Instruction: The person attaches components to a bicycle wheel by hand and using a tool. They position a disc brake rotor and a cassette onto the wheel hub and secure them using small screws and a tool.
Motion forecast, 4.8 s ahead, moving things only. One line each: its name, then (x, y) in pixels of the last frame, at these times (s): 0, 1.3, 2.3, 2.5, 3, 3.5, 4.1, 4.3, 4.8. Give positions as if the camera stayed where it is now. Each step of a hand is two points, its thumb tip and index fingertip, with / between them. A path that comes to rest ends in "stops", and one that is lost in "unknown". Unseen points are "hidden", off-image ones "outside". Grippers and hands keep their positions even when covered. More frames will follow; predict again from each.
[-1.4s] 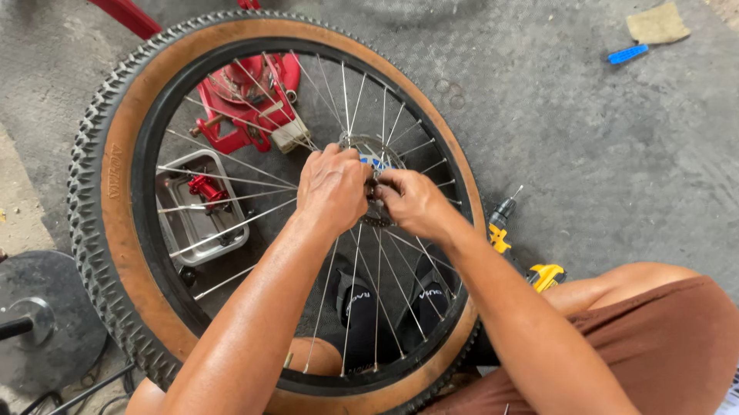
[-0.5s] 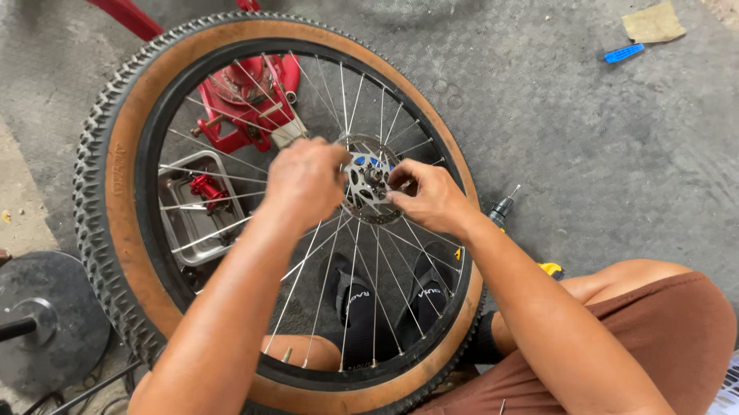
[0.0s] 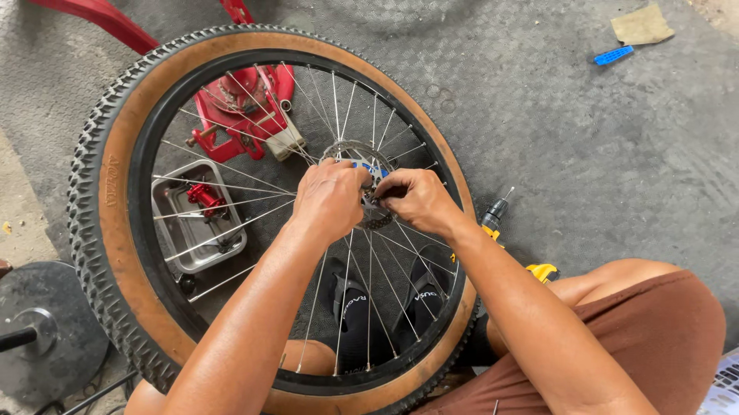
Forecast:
bicycle wheel with tan-wall tire and disc rotor: (289, 221) (259, 259) (269, 247) (266, 247) (260, 250) (262, 247) (260, 248) (260, 249) (278, 239)
silver L-shaped hex key: hidden (365, 279) (379, 218) (380, 211) (381, 199) hidden hidden hidden hidden
left hand: (355, 199)/(366, 186) (361, 299)/(340, 305) (166, 330)/(127, 309) (167, 327)/(131, 307) (166, 328)/(132, 307) (170, 328)/(136, 308) stops
right hand: (387, 203)/(380, 194) (382, 282)/(376, 281) (375, 182)/(376, 176) (370, 183)/(373, 177) (369, 177)/(369, 174) (366, 184)/(377, 157) (379, 195)/(379, 208) (385, 193)/(384, 205) (388, 206)/(386, 219)

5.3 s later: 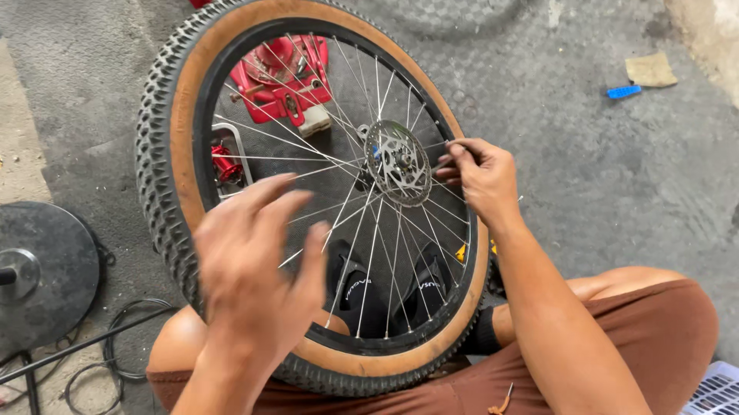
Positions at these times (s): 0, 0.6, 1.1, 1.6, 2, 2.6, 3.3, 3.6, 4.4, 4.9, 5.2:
silver L-shaped hex key: (445, 144) (440, 166) (442, 157) (442, 156) (437, 153) (426, 170) (434, 155) (432, 159) (438, 159) (428, 166) (437, 152)
left hand: (316, 231)/(297, 199) (577, 383)/(577, 362) (550, 340)/(552, 331) (402, 168)/(407, 163) (413, 176)/(414, 172) (415, 174)/(417, 171) (415, 174)/(412, 173) stops
right hand: (455, 149)/(447, 147) (445, 154)/(441, 164) (439, 150)/(436, 162) (432, 150)/(432, 164) (431, 154)/(429, 167) (447, 148)/(438, 143) (449, 140)/(440, 145) (446, 150)/(433, 158) (425, 159)/(428, 161) (428, 164)/(427, 159) (427, 165)/(424, 159)

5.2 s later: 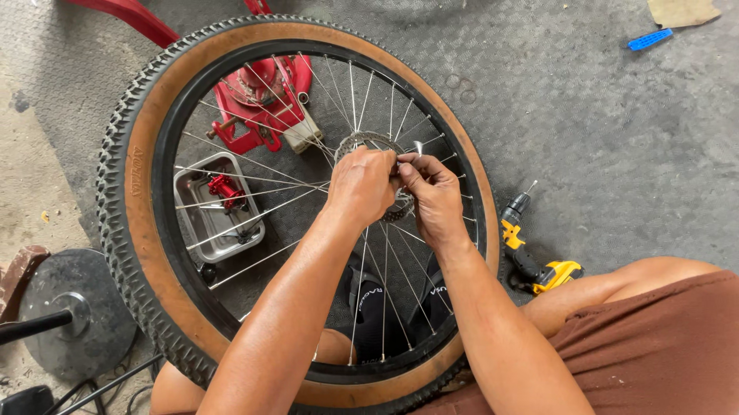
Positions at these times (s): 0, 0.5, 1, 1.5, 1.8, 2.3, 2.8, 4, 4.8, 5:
left hand: (393, 178)/(388, 174) (376, 188)/(385, 182) (383, 161)/(386, 154) (394, 179)/(390, 169) (392, 176)/(388, 172) (395, 175)/(395, 166) (396, 173)/(393, 168) (394, 187)/(389, 176) (387, 163)/(388, 154) (394, 172)/(396, 160)
right hand: (406, 167)/(402, 160) (407, 167)/(403, 159) (409, 159)/(406, 154) (412, 163)/(409, 151) (403, 162)/(406, 155) (407, 159)/(401, 153) (408, 161)/(402, 154) (417, 155)/(412, 150) (403, 152)/(401, 147) (404, 152)/(399, 147)

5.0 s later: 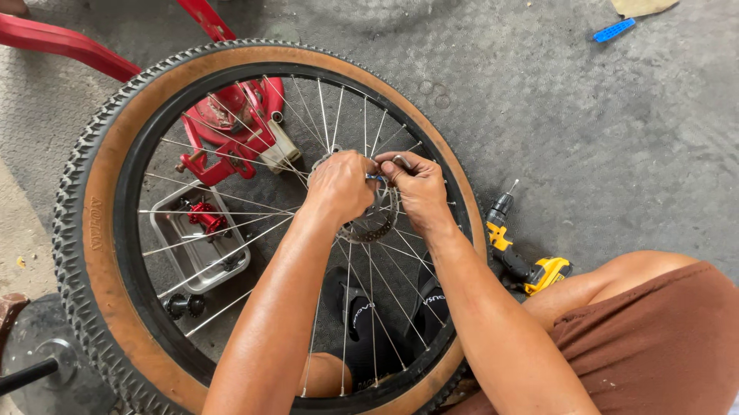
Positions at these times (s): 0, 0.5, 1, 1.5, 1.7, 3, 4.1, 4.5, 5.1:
silver L-shaped hex key: (396, 161) (393, 155) (401, 159) (397, 161) (386, 159) (391, 152) (383, 152) (384, 155) (378, 147)
left hand: (373, 185)/(374, 173) (371, 183)/(369, 176) (374, 181)/(370, 176) (379, 181)/(374, 172) (372, 181)/(373, 172) (367, 190)/(363, 176) (365, 176)/(361, 169) stops
right hand: (381, 164)/(376, 159) (406, 143)/(394, 152) (412, 139)/(390, 144) (385, 159)/(389, 162) (388, 160)/(383, 157) (384, 165)/(382, 161) (371, 163)/(369, 160) (372, 156)/(374, 158) (372, 159)/(366, 155)

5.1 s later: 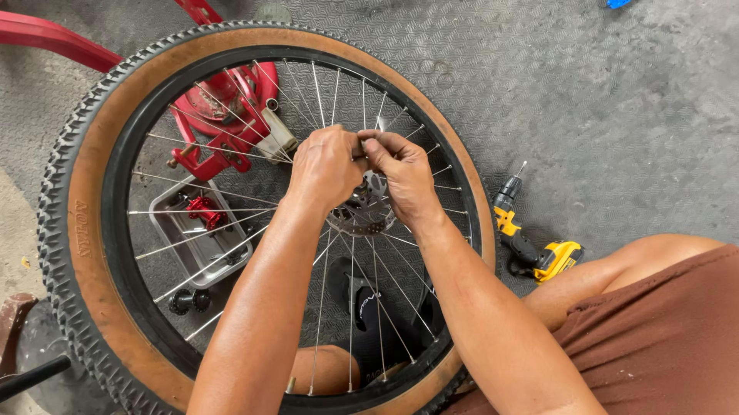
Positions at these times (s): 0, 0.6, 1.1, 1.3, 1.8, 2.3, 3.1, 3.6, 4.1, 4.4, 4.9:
silver L-shaped hex key: (376, 130) (382, 126) (400, 123) (376, 135) (373, 136) (376, 143) (374, 137) (369, 141) (368, 140) (368, 137) (373, 134)
left hand: (367, 158)/(356, 150) (349, 168)/(357, 149) (351, 152)/(349, 145) (325, 130)/(329, 134) (346, 166)/(347, 155) (357, 171)/(347, 163) (354, 165)/(344, 160) (351, 170)/(349, 162) (358, 171)/(349, 162) (356, 167)/(348, 160) (357, 169)/(342, 157)
right hand: (370, 144)/(364, 140) (369, 140)/(372, 139) (397, 126)/(390, 119) (368, 146)/(363, 138) (362, 151)/(354, 149) (358, 148)/(361, 146) (355, 148)/(365, 151) (358, 150)/(355, 147) (356, 149)/(354, 146) (358, 145)/(364, 144) (355, 148)/(361, 147)

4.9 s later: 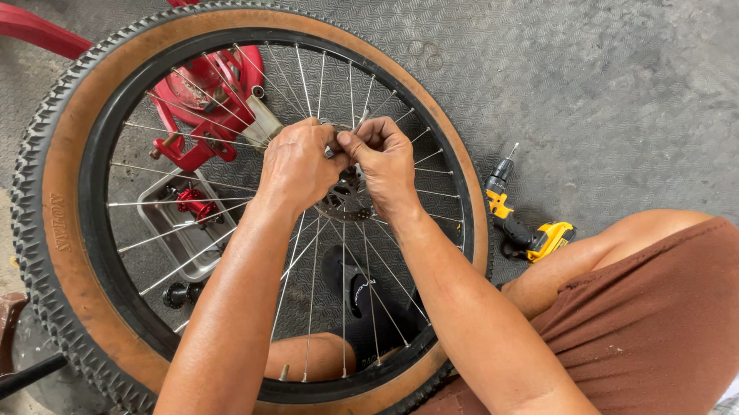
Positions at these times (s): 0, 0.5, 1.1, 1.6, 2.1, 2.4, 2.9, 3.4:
silver L-shaped hex key: (361, 121) (365, 121) (361, 131) (364, 134) (361, 140) (411, 109) (432, 128) (425, 142)
left hand: (348, 158)/(332, 146) (329, 170)/(331, 161) (316, 138)/(316, 147) (344, 186)/(334, 171) (340, 188)/(329, 178) (341, 163)/(333, 159) (348, 138)/(332, 146) (338, 181)/(342, 165)
right hand: (344, 136)/(350, 135) (348, 139)/(355, 137) (349, 153)/(356, 152) (351, 155)/(351, 150) (351, 152)/(350, 147) (406, 106)/(401, 103) (435, 118)/(429, 117) (427, 134)/(421, 134)

